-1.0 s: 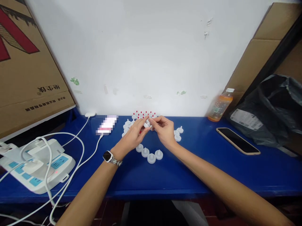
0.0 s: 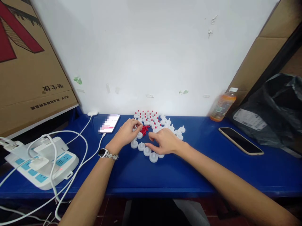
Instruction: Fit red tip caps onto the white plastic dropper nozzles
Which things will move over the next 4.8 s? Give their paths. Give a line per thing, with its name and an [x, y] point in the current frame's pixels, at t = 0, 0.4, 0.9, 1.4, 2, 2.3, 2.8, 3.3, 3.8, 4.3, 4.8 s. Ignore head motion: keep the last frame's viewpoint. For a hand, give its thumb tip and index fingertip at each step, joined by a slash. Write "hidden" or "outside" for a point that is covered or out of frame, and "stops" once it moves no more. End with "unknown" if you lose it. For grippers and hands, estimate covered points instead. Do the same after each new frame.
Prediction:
white dropper nozzle: [161, 155] [156, 141] hidden hidden hidden hidden hidden hidden hidden hidden hidden
white dropper nozzle: hidden [137, 130] [138, 125] [137, 125] [145, 126] [146, 126] [146, 125] [153, 135] stops
red tip cap: hidden hidden hidden hidden [148, 123] [148, 122] [148, 122] [153, 131] stops
white dropper nozzle: hidden hidden hidden hidden hidden hidden hidden [134, 128] [135, 129] [139, 127] [142, 130]
left hand: [142, 126]/[142, 128] [146, 129]/[145, 129] [142, 127]/[141, 124] [141, 128]/[139, 126] [150, 130]/[147, 130] [151, 129]/[149, 127] [151, 129]/[150, 126] [139, 127]/[138, 128] [138, 125]/[137, 127] [146, 127]/[145, 125] [147, 131]/[146, 132]
right hand: [147, 145]/[152, 143] [151, 130]/[151, 131] [147, 123]/[146, 125] [147, 129]/[147, 130] [148, 122]/[153, 124] [150, 120]/[152, 123] [149, 120]/[153, 122] [153, 134]/[153, 133] [143, 137]/[144, 135] [148, 125]/[149, 125] [148, 124]/[148, 125]

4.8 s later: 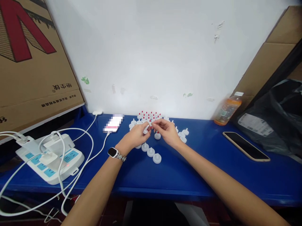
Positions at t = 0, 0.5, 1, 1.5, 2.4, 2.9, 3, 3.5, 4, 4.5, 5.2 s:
white dropper nozzle: [146, 130] [148, 132] [148, 130] [148, 130] [153, 133] hidden hidden hidden hidden hidden hidden
white dropper nozzle: hidden hidden hidden hidden [135, 126] [139, 125] [139, 126] [146, 130] [146, 126] [147, 126] [148, 129]
left hand: [152, 132]/[150, 132] [153, 133]/[153, 129] [153, 130]/[151, 124] [153, 133]/[153, 123] [139, 125]/[139, 126] [143, 123]/[143, 127] [145, 126]/[144, 127] [151, 134]/[151, 125] [149, 131]/[148, 121] [151, 129]/[148, 119] [155, 131]/[151, 117]
right hand: [153, 125]/[152, 125] [151, 127]/[154, 130] [152, 126]/[152, 130] [150, 125]/[154, 126] [148, 128]/[149, 129] [150, 135]/[150, 135] [151, 135]/[151, 136] [150, 125]/[152, 128] [148, 125]/[152, 129] [147, 125]/[152, 128] [151, 124]/[153, 127]

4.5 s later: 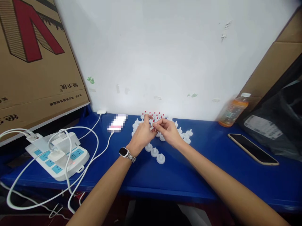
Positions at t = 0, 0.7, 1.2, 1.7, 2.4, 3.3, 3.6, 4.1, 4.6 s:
white dropper nozzle: [151, 126] [152, 129] [159, 137] hidden hidden hidden hidden hidden hidden
red tip cap: [154, 124] [157, 127] [159, 133] hidden hidden hidden hidden hidden hidden
white dropper nozzle: hidden hidden [138, 126] [146, 125] [147, 125] [151, 129] [151, 129] [151, 130] [152, 126]
left hand: [155, 129]/[153, 119] [159, 131]/[155, 117] [141, 126]/[140, 124] [149, 124]/[148, 125] [149, 120]/[150, 126] [156, 130]/[156, 125] [156, 130]/[155, 123] [157, 131]/[155, 124] [157, 135]/[153, 121]
right hand: [153, 125]/[156, 128] [156, 124]/[158, 127] [159, 133]/[159, 135] [153, 133]/[154, 134] [156, 127]/[156, 128] [156, 124]/[160, 126] [156, 124]/[160, 127] [154, 126]/[159, 129] [156, 124]/[160, 127]

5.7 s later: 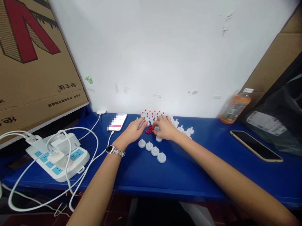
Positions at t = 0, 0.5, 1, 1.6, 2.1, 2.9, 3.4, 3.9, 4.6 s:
white dropper nozzle: [143, 124] [146, 125] [150, 130] [150, 130] [150, 129] [158, 135] hidden hidden hidden
red tip cap: hidden [154, 123] [153, 121] [153, 125] [153, 125] [158, 130] hidden hidden hidden
white dropper nozzle: [142, 143] [142, 143] [142, 143] [142, 143] [142, 143] [143, 140] [145, 129] [147, 126] [153, 123]
left hand: [147, 123]/[146, 127] [154, 126]/[152, 126] [153, 134]/[154, 125] [153, 134]/[155, 124] [156, 136]/[152, 124] [146, 140]/[147, 140] [148, 124]/[145, 127] [150, 123]/[151, 130] [155, 123]/[154, 124]
right hand: [153, 131]/[154, 129] [155, 124]/[156, 126] [153, 122]/[156, 125] [153, 124]/[159, 127] [153, 124]/[159, 126] [159, 131]/[158, 131] [155, 131]/[155, 129] [152, 131]/[153, 131] [159, 120]/[161, 121]

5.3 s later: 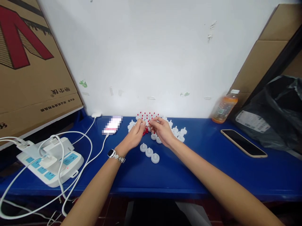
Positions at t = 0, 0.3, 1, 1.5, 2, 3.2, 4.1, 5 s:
white dropper nozzle: [143, 125] [143, 125] [143, 126] [143, 126] [149, 136] hidden hidden hidden
red tip cap: [150, 124] [149, 124] [145, 123] [146, 124] [149, 132] hidden hidden hidden
white dropper nozzle: [143, 148] [143, 148] [143, 148] [143, 148] [143, 147] [138, 127] [143, 131] [142, 131]
left hand: [145, 122]/[145, 128] [145, 122]/[145, 128] [142, 120]/[143, 129] [145, 121]/[145, 128] [146, 146]/[143, 143] [142, 127]/[144, 129] [147, 135]/[147, 131] [147, 135]/[147, 129]
right hand: [149, 122]/[152, 123] [147, 122]/[151, 123] [145, 124]/[150, 132] [147, 123]/[148, 124] [150, 133]/[150, 134] [147, 128]/[148, 128] [147, 124]/[152, 128] [147, 127]/[154, 129]

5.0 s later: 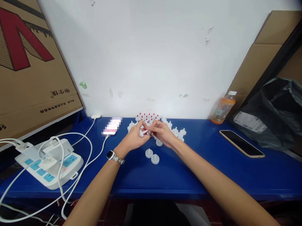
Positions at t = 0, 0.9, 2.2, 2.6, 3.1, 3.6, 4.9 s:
white dropper nozzle: [143, 132] [142, 132] [152, 141] [151, 141] stops
red tip cap: [146, 129] [145, 130] [152, 136] [152, 136] [152, 136] [152, 136] hidden
white dropper nozzle: [149, 153] [149, 153] [138, 131] [135, 129] [141, 129] [144, 130] [151, 135]
red tip cap: hidden hidden hidden [144, 130] [147, 122] [147, 126] [149, 130]
left hand: [147, 136]/[147, 130] [150, 134]/[146, 128] [141, 126]/[140, 129] [139, 133]/[140, 130] [147, 132]/[147, 126] [149, 133]/[149, 124] [142, 130]/[142, 132]
right hand: [147, 128]/[154, 130] [145, 131]/[152, 132] [152, 130]/[152, 130] [143, 135]/[144, 134] [148, 123]/[148, 122] [146, 126]/[150, 126] [142, 139]/[146, 137]

